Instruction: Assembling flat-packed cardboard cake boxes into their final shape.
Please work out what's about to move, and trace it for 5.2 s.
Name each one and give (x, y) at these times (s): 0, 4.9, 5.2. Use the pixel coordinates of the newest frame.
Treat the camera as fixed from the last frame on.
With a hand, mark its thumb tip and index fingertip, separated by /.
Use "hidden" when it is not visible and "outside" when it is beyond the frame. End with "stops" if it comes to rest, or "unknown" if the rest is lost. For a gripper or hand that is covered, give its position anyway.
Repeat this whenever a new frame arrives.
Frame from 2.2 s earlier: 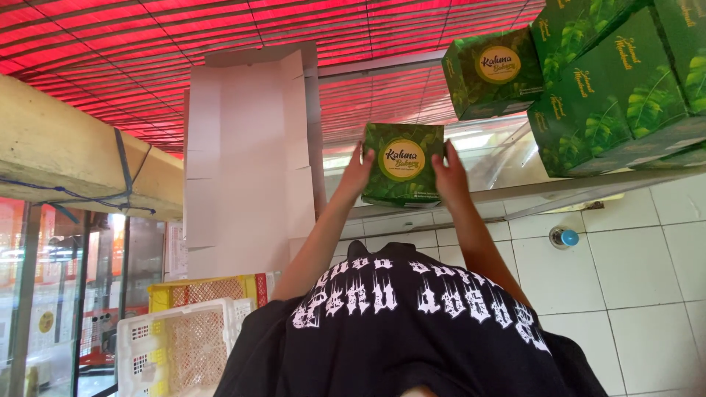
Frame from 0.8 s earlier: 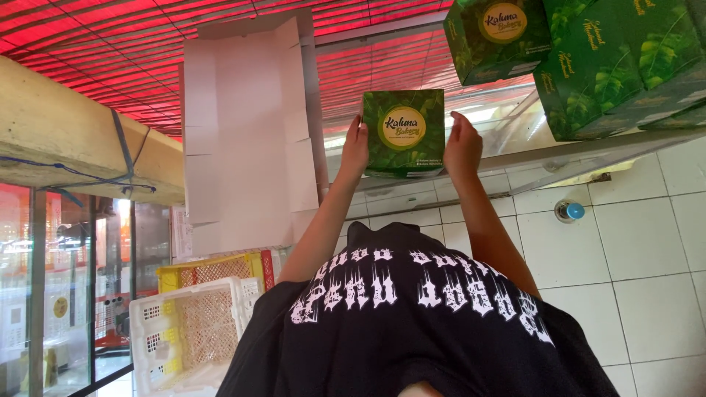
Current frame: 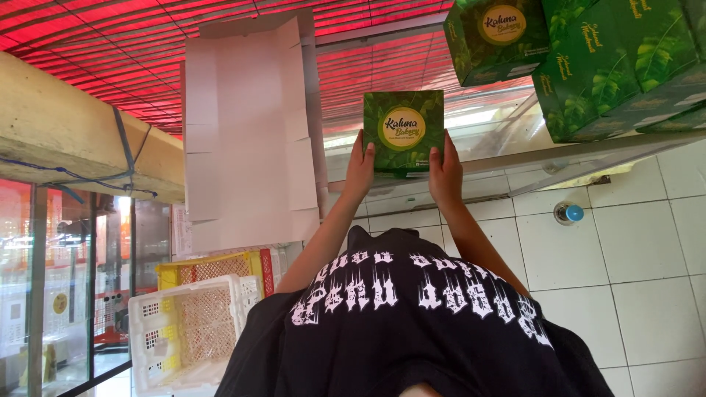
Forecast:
assembled green cake box: (404, 132) (476, 22) (476, 22)
cardboard cake box blank: (250, 138) (184, 156) (260, 122)
left hand: (370, 143)/(361, 129) (208, 145)/(197, 116) (291, 123)/(279, 89)

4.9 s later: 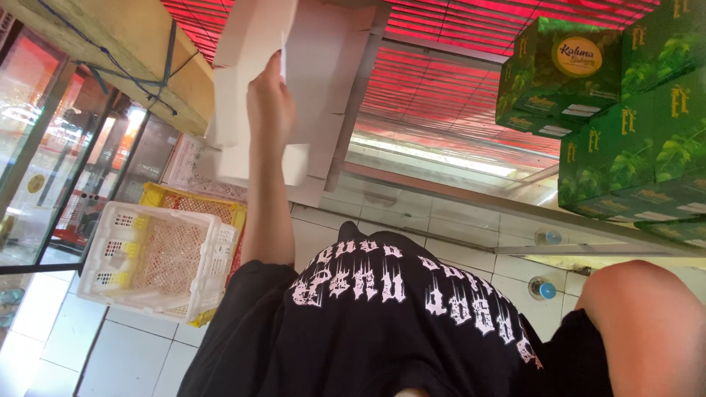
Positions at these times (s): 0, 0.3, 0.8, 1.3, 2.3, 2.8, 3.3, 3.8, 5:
cardboard cake box blank: (256, 83) (337, 80) (416, 110) (411, 123) (422, 118) (416, 121) (403, 128) (402, 127) (398, 130)
left hand: (279, 82)/(281, 51) (364, 93)/(368, 56) (462, 175)/(449, 151) (430, 244)/(447, 200) (431, 214)/(430, 210) (428, 207)/(420, 206) (429, 209)/(419, 210) (438, 205)/(427, 207) (429, 194)/(420, 201)

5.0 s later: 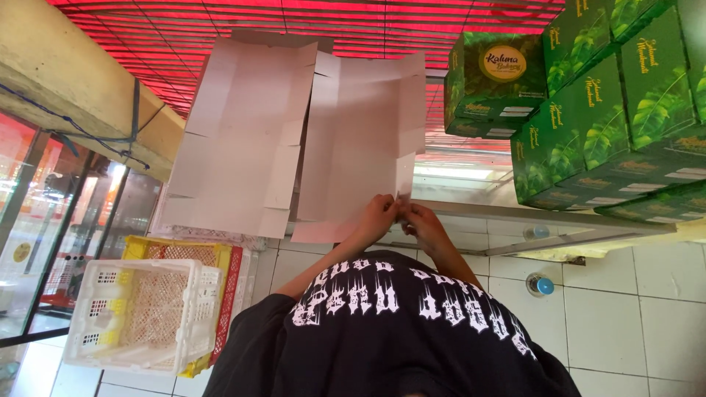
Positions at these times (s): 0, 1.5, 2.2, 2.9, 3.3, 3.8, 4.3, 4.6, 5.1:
cardboard cake box blank: (360, 147) (365, 143) (365, 141) (365, 142) (369, 143) (378, 142) (386, 143) (392, 144) (396, 138)
left hand: (398, 203)/(392, 211) (399, 207)/(400, 204) (397, 216)/(395, 218) (401, 219)/(404, 221) (405, 211)/(402, 207) (338, 200)/(327, 202) (346, 215)/(348, 209) (352, 211)/(356, 206) (353, 207)/(358, 206)
right hand: (402, 211)/(397, 215) (407, 207)/(404, 214) (405, 210)/(404, 218) (403, 211)/(406, 221) (401, 209)/(405, 219) (428, 206)/(428, 217) (434, 198)/(446, 195) (383, 238)/(387, 223) (392, 211)/(399, 211)

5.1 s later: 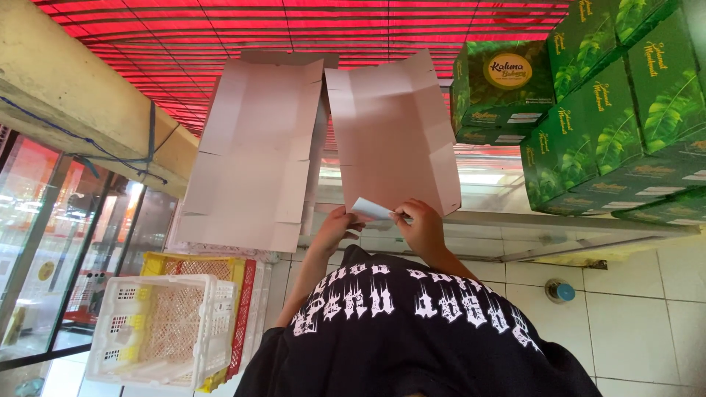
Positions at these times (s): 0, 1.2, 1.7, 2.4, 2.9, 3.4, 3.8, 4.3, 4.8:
left hand: (354, 212)/(359, 211) (368, 212)/(371, 219) (365, 212)/(368, 219) (363, 212)/(365, 217) (364, 214)/(364, 219) (358, 215)/(354, 224) (363, 219)/(352, 226) (361, 218)/(352, 220) (359, 217)/(350, 212)
right hand: (391, 215)/(398, 215) (379, 222)/(374, 207) (380, 225)/(372, 210) (381, 214)/(379, 209) (370, 217)/(374, 219) (361, 222)/(362, 223) (365, 222)/(360, 222) (365, 220)/(364, 216) (370, 227)/(365, 222)

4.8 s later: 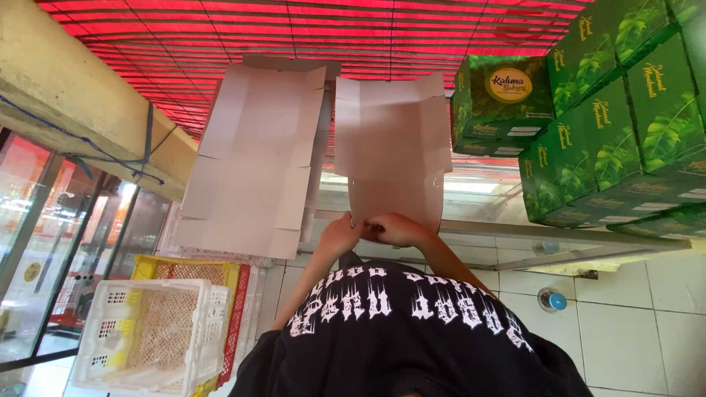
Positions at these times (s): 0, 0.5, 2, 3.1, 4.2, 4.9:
left hand: (361, 223)/(351, 217) (358, 216)/(342, 210) (422, 176)/(422, 152) (422, 210)/(431, 184) (423, 202)/(426, 207) (420, 201)/(415, 203)
right hand: (372, 233)/(367, 228) (438, 184)/(455, 177) (448, 211)/(449, 204) (440, 197)/(437, 193) (432, 202)/(428, 199) (450, 192)/(453, 191)

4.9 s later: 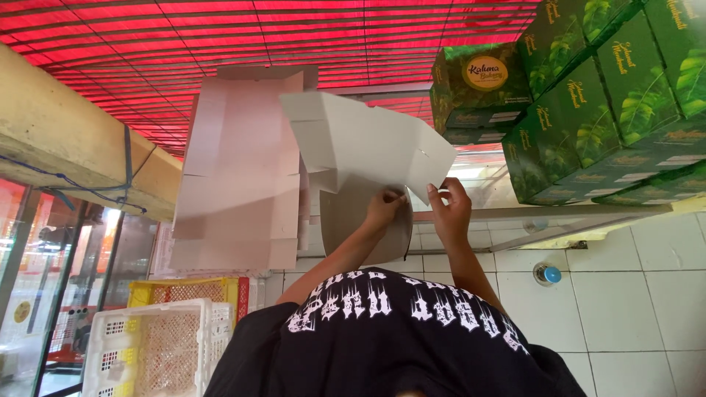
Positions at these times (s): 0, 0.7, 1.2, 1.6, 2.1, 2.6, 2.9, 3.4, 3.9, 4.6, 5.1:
cardboard cake box blank: (370, 168) (369, 166) (356, 167) (354, 177) (348, 170) (359, 170) (362, 171) (360, 179) (361, 181) (364, 179) (366, 179)
left hand: (404, 197)/(400, 200) (410, 200)/(408, 196) (399, 191)/(399, 168) (422, 207)/(412, 182) (391, 186)/(386, 173) (369, 182)/(373, 157) (371, 182)/(378, 160) (395, 191)/(401, 171) (404, 195)/(412, 174) (408, 198)/(416, 175) (414, 203)/(421, 178)
right hand: (430, 186)/(432, 185) (428, 182)/(433, 178) (424, 189)/(430, 186) (420, 197)/(423, 185) (413, 197)/(416, 186) (431, 182)/(437, 186) (436, 178)/(441, 183) (434, 177)/(431, 176) (430, 179)/(430, 183) (430, 181)/(429, 191) (430, 182)/(432, 195)

